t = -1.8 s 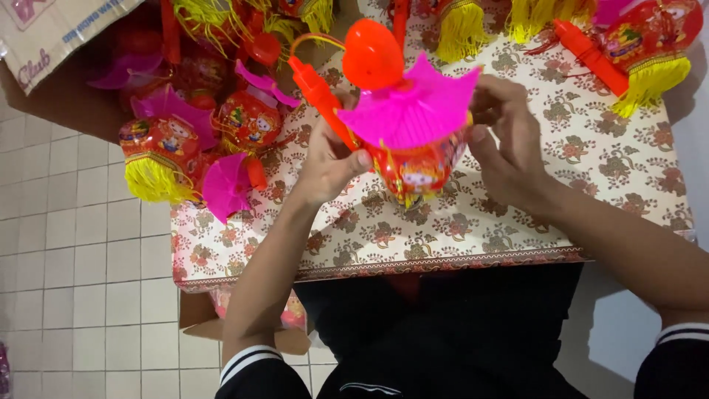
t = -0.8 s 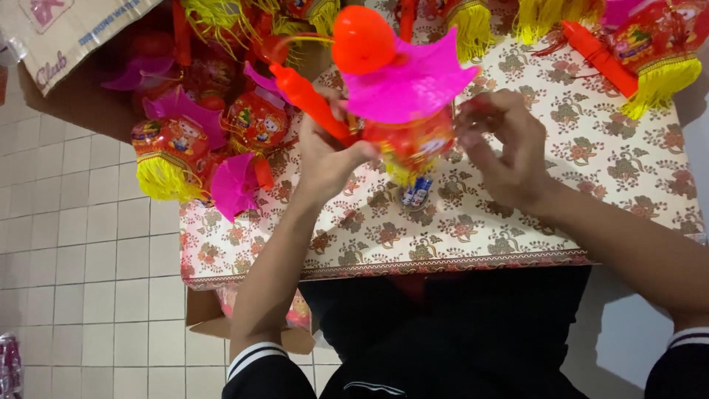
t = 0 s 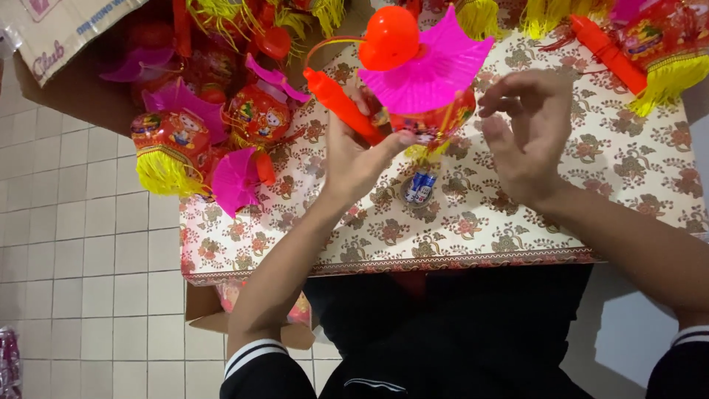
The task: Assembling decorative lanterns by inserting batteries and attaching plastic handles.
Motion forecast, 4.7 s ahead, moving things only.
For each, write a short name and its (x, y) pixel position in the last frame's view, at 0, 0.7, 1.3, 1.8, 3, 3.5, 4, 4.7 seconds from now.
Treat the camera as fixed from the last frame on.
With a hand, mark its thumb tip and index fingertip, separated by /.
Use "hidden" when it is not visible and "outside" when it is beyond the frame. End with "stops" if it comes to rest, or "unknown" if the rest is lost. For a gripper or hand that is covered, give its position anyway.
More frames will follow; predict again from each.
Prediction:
red lantern with pink roof and yellow fringe: (430, 98) (421, 94) (444, 92) (435, 100) (395, 76) (465, 96) (595, 67) (607, 43)
left hand: (415, 135)/(375, 114) (399, 119)/(369, 106) (396, 143)/(377, 112) (406, 134)/(375, 112) (353, 116)/(330, 95) (377, 105)/(394, 94) (503, 83)/(490, 65) (540, 75)/(514, 89)
right hand: (489, 115)/(512, 87) (475, 133)/(473, 146) (461, 143)/(491, 70) (458, 132)/(502, 69) (454, 115)/(439, 116) (453, 141)/(471, 71) (536, 93)/(602, 35) (556, 70)/(625, 27)

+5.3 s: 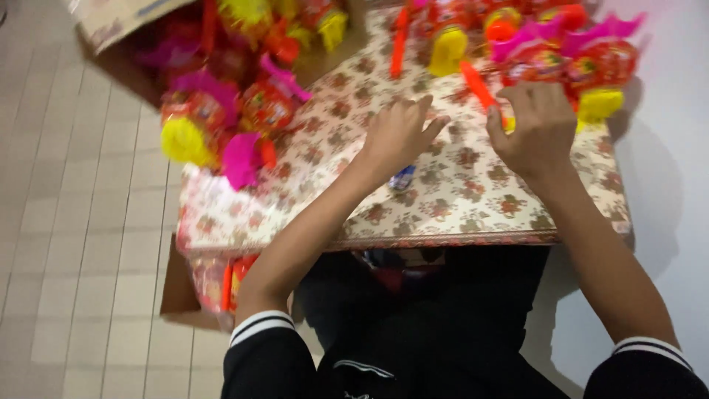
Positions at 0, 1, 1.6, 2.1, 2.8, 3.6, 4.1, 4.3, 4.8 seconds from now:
red lantern with pink roof and yellow fringe: (267, 107) (311, 98) (400, 102) (473, 68) (430, 95) (451, 102) stops
orange plastic lantern handle: hidden hidden (302, 57) (348, 88) (375, 127) (412, 137) (403, 139) (407, 135) (401, 139)
left hand: (445, 120)/(428, 107) (333, 111)/(292, 84) (357, 117)/(312, 80) (380, 91)/(354, 76) (380, 113)/(387, 91) (409, 141)/(403, 131) (410, 151)/(395, 129) (407, 140)/(397, 126) (409, 147)/(397, 132)
right hand: (496, 105)/(503, 96) (334, 123)/(341, 103) (419, 80)/(408, 95) (497, 57)/(474, 22) (423, 121)/(433, 75) (420, 140)/(425, 127) (416, 151)/(426, 127) (422, 151)/(426, 120) (415, 138)/(420, 124)

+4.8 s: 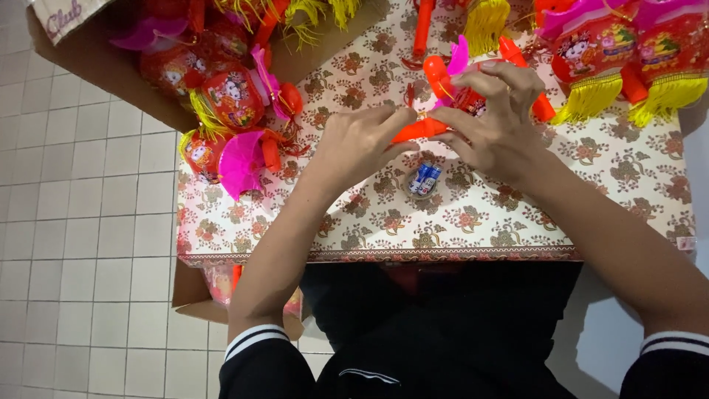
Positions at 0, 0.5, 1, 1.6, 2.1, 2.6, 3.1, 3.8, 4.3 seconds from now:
orange plastic lantern handle: (412, 131) (411, 131) (411, 133) (406, 134) (393, 105) (388, 109) (397, 115) (414, 135) (416, 134)
blue AA battery: (429, 181) (429, 181) (429, 181) (429, 181) (429, 181) (430, 176) (433, 167) (449, 148) (455, 141)
blue AA battery: (420, 178) (420, 178) (420, 178) (420, 178) (420, 178) (421, 175) (424, 165) (432, 141) hidden
left hand: (422, 141)/(408, 122) (421, 143)/(406, 117) (416, 142)/(410, 121) (415, 138)/(408, 132) (406, 117)/(401, 100) (404, 117)/(400, 93) (409, 128)/(405, 104) (420, 145)/(425, 125) (423, 146)/(427, 124)
right hand: (429, 128)/(436, 110) (435, 122)/(437, 114) (441, 120)/(436, 110) (435, 113)/(431, 121) (419, 153)/(400, 133) (416, 184)/(442, 167) (424, 175)/(425, 160) (436, 155)/(440, 142) (454, 153)/(479, 149)

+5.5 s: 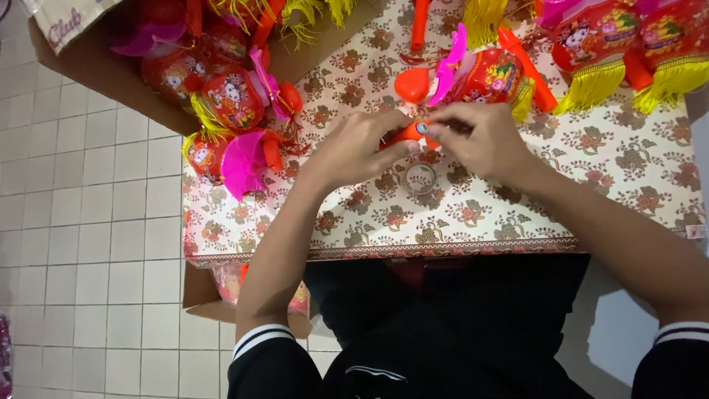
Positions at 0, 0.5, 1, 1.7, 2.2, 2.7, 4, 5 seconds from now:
orange plastic lantern handle: (405, 134) (416, 152) (419, 136) (430, 119) (433, 117) (428, 122) (426, 135) (430, 124)
left hand: (411, 147)/(413, 138) (432, 140)/(426, 158) (422, 121)/(438, 132) (434, 128)/(435, 128) (428, 137)/(426, 113) (425, 123)/(425, 141) (430, 128)/(440, 136) (436, 130)/(434, 127)
right hand: (430, 136)/(431, 126) (451, 107)/(439, 98) (445, 114)/(441, 90) (445, 108)/(450, 93) (453, 97)/(459, 87) (449, 103)/(456, 92) (455, 107)/(451, 89) (458, 104)/(457, 87)

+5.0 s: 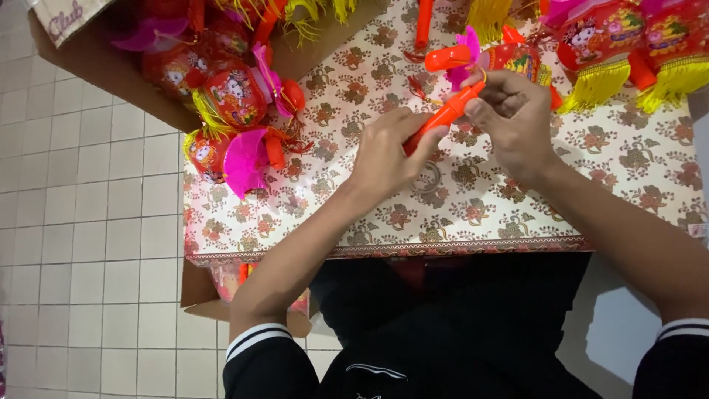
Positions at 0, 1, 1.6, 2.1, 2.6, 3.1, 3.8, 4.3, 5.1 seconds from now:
red lantern with pink roof and yellow fringe: (507, 64) (486, 71) (473, 83) (468, 85) (476, 76) (504, 77) (478, 76) (495, 57) (500, 49)
orange plastic lantern handle: (436, 122) (377, 79) (377, 75) (377, 81) (380, 79) (384, 80) (384, 79) (404, 94) (426, 127)
left hand: (442, 128)/(440, 125) (375, 84)/(378, 57) (373, 87)/(389, 69) (366, 83)/(397, 80) (371, 82)/(396, 110) (373, 84)/(405, 84) (376, 81)/(397, 109) (407, 99)/(407, 84) (434, 134)/(427, 114)
right hand: (465, 102)/(463, 85) (454, 113)/(494, 37) (510, 80)/(487, 75) (491, 90)/(485, 39) (484, 92)/(489, 32) (562, 49)/(489, 33) (517, 72)/(516, 37) (472, 87)/(505, 26) (436, 133)/(440, 109)

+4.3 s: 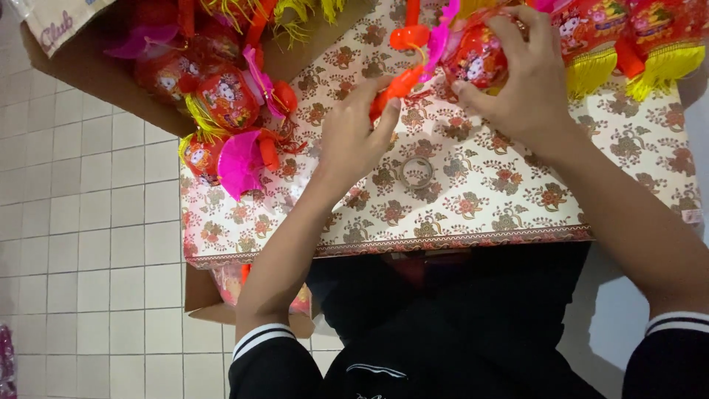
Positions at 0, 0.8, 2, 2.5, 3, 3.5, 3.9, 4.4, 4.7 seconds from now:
orange plastic lantern handle: (392, 93) (416, 124) (425, 123) (419, 123) (412, 129) (410, 131) (415, 122) (409, 122) (405, 117)
left hand: (395, 97)/(395, 82) (423, 132)/(415, 111) (416, 126)/(414, 112) (428, 130)/(414, 117) (416, 135)/(413, 115) (431, 154)/(413, 111) (412, 119)/(412, 117) (413, 127)/(413, 115) (407, 120)/(409, 117)
right hand: (459, 83)/(488, 22) (426, 130)/(430, 106) (427, 113)/(446, 103) (415, 132)/(446, 110) (425, 115)/(446, 112) (429, 114)/(449, 115) (433, 107)/(450, 111) (423, 136)/(428, 104) (440, 107)/(440, 99)

